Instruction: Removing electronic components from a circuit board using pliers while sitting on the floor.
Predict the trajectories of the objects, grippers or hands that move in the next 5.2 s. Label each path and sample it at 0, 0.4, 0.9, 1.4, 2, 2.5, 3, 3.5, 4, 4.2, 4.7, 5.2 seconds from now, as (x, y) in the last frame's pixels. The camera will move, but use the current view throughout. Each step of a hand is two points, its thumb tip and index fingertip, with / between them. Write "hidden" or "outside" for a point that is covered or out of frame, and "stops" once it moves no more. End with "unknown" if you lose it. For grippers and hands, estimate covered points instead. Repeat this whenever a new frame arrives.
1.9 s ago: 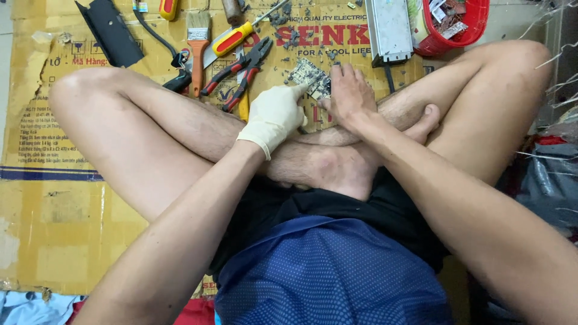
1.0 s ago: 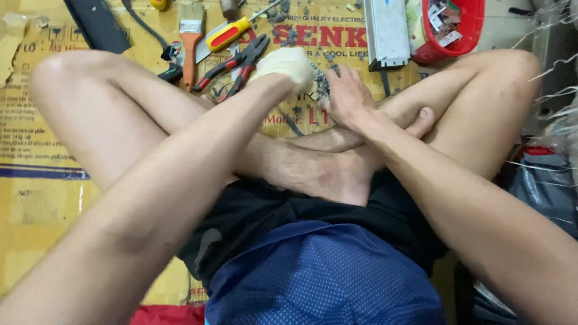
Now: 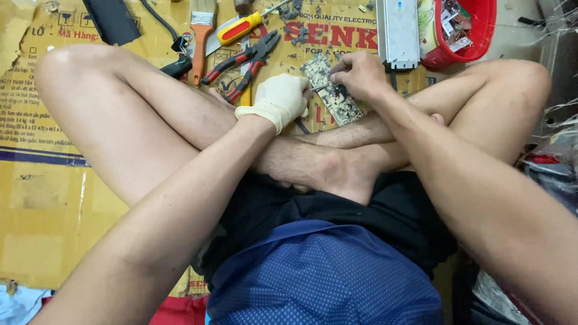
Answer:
circuit board: (331, 88) (328, 87) (326, 89) (323, 84) (315, 86) (335, 72) (330, 68) (329, 69) (334, 67) (335, 63) (331, 69) (333, 63)
red and black pliers: (247, 61) (247, 61) (247, 61) (247, 61) (247, 61) (291, 62) (310, 75) (324, 74) (331, 70) (324, 83) (328, 95) (331, 86)
wooden-handled screwdriver: (312, 91) (312, 88) (305, 87) (289, 86) (275, 84) stops
left hand: (306, 96)/(304, 99) (307, 94)/(304, 94) (303, 95)/(304, 94) (292, 84)/(293, 86) (261, 91)/(233, 63) (284, 82)/(269, 79) (300, 85)/(297, 89) (318, 103)/(304, 100) (324, 98)/(309, 96) (334, 82)/(332, 90) (341, 90)/(329, 89) (342, 76)/(332, 80)
right hand: (335, 79)/(332, 75) (344, 72)/(343, 75) (323, 99)/(343, 80) (332, 94)/(333, 73) (324, 79)/(326, 65) (333, 89)/(353, 68) (332, 88)/(351, 71) (335, 92)/(349, 74) (340, 94)/(352, 77) (338, 98)/(353, 77) (345, 93)/(352, 75) (356, 82)/(354, 73)

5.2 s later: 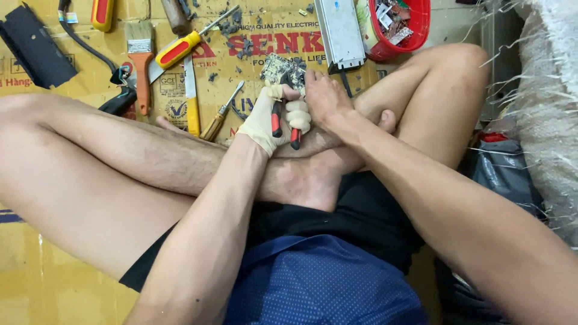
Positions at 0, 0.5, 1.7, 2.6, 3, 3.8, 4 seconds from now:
circuit board: (289, 74) (289, 68) (273, 92) (272, 99) stops
red and black pliers: (286, 107) (292, 98) (206, 80) stops
wooden-handled screwdriver: (222, 112) (222, 112) (222, 112) (241, 106) (245, 108) (248, 110) (251, 107)
left hand: (297, 93)/(287, 97) (294, 79)/(287, 83) (230, 119)/(213, 101) (241, 109)/(244, 110) (242, 111)/(248, 109) (247, 116)/(252, 113) (248, 106)/(260, 112)
right hand: (315, 91)/(312, 82) (315, 99)/(312, 85) (282, 84)/(283, 88) (281, 109)/(277, 80) stops

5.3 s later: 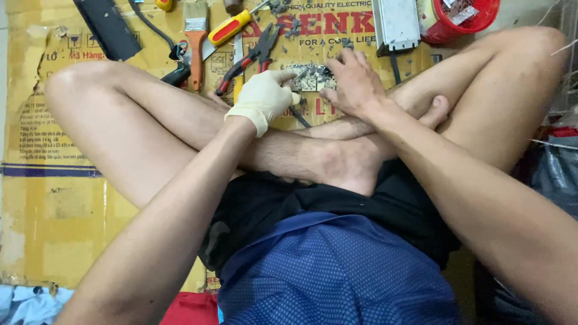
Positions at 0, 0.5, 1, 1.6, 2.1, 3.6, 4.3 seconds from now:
circuit board: (316, 79) (315, 77) (316, 75) (304, 84) (314, 85) (312, 89) (311, 90)
red and black pliers: (255, 56) (255, 56) (255, 56) (260, 53) (258, 51) (276, 76) (276, 82)
wooden-handled screwdriver: (294, 79) (292, 82) (281, 76) (204, 59) stops
left hand: (286, 87)/(294, 79) (286, 90)/(293, 83) (284, 86)/(294, 81) (267, 96)/(243, 70) (257, 71)/(234, 64) (260, 74)/(255, 67) (228, 96)/(254, 73)
right hand: (325, 89)/(329, 62) (321, 88)/(326, 61) (322, 86)/(330, 67) (314, 82)/(315, 77) (317, 85)/(329, 72) (320, 86)/(328, 70) (322, 84)/(331, 76)

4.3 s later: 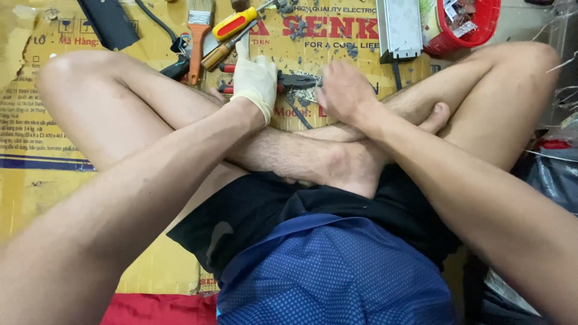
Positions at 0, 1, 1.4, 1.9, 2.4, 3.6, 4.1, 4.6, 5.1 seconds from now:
circuit board: (310, 91) (314, 92) (316, 92) (321, 83) (324, 77) hidden (315, 86) (319, 81) (323, 75)
red and black pliers: (275, 81) (276, 80) (276, 79) (263, 53) (273, 60) stops
wooden-handled screwdriver: (226, 48) (226, 48) (226, 48) (226, 48) (239, 36) hidden (297, 82) (269, 62) (245, 45)
left hand: (226, 93)/(253, 72) (279, 97)/(258, 70) (283, 101)/(262, 68) (274, 64)/(256, 61) (237, 57)/(217, 42) (303, 76)/(292, 63) (278, 85)/(282, 84) (302, 58)/(293, 55) (224, 51)/(217, 48)
right hand: (320, 86)/(329, 78) (331, 91)/(314, 80) (328, 93)/(317, 77) (326, 99)/(333, 77) (328, 93)/(347, 74) (332, 92)/(339, 76) (330, 99)/(327, 78) (339, 98)/(338, 63) (328, 91)/(342, 74)

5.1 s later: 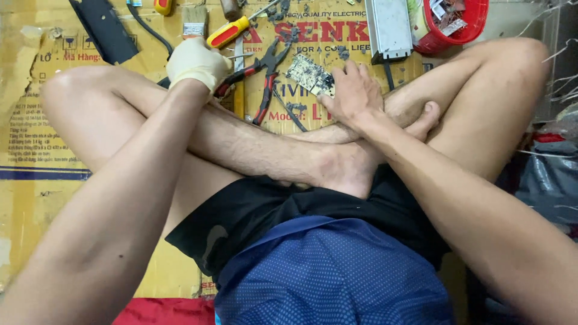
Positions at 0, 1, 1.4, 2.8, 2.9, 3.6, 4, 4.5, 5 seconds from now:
circuit board: (318, 79) (318, 75) (320, 76) (336, 68) (337, 67) (328, 66) (314, 83) (299, 75) (299, 75)
red and black pliers: (261, 71) (271, 62) (283, 75) (300, 99) (306, 98) (310, 84) (295, 91) (268, 68) (268, 68)
wooden-handled screwdriver: (230, 58) (228, 71) stops
small electronic component: hidden hidden hidden hidden hidden hidden (333, 74) (318, 87) (317, 89)
left hand: (219, 61)/(212, 59) (266, 71)/(251, 61) (269, 83)/(265, 75) (310, 90)/(306, 106) (312, 91)/(311, 105) (322, 83)/(322, 95) (296, 102)/(295, 116) (289, 66)/(279, 49) (311, 91)/(314, 92)
right hand: (323, 96)/(337, 78) (327, 98)/(340, 79) (326, 97)/(340, 78) (349, 65)/(347, 73) (345, 69)/(347, 75) (340, 84)/(348, 63) (336, 72)/(331, 66) (317, 92)/(320, 96) (318, 85)/(317, 97)

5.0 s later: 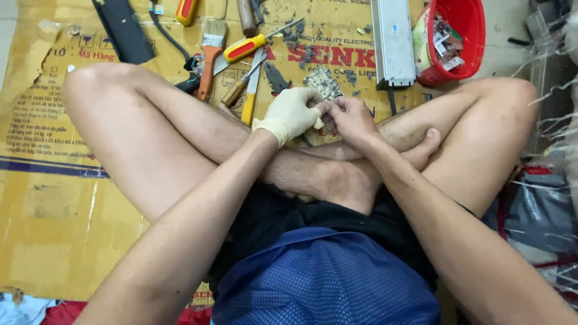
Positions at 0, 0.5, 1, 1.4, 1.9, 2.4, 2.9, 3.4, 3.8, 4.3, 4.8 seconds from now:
circuit board: (326, 88) (326, 88) (326, 88) (326, 88) (326, 98) (328, 105) (337, 105) (342, 105) (342, 107) (394, 84) (387, 83)
red and black pliers: (278, 83) (278, 83) (278, 83) (278, 83) (278, 83) (271, 77) (262, 77) (263, 73) (262, 55) (243, 59) (243, 59)
orange-handled paintbrush: (210, 55) (210, 55) (210, 55) (210, 55) (210, 55) (210, 55) (210, 55) (210, 55) (210, 55) (201, 41) (191, 28)
left hand: (321, 109)/(322, 110) (313, 108)/(316, 110) (318, 92)/(312, 108) (314, 106)/(315, 108) (313, 111)/(312, 114) (302, 107)/(293, 108) (290, 139)/(284, 110) (290, 126)/(288, 105) (265, 91)/(269, 85) (208, 74)/(192, 68) (197, 47)/(178, 41)
right hand: (326, 104)/(323, 115) (323, 105)/(325, 116) (393, 71)/(386, 78) (392, 52)/(379, 55) (342, 93)/(345, 91) (344, 99)/(346, 92) (345, 113)/(349, 95) (342, 111)/(349, 93) (339, 115)/(343, 91) (377, 80)/(386, 73) (374, 83)/(384, 77)

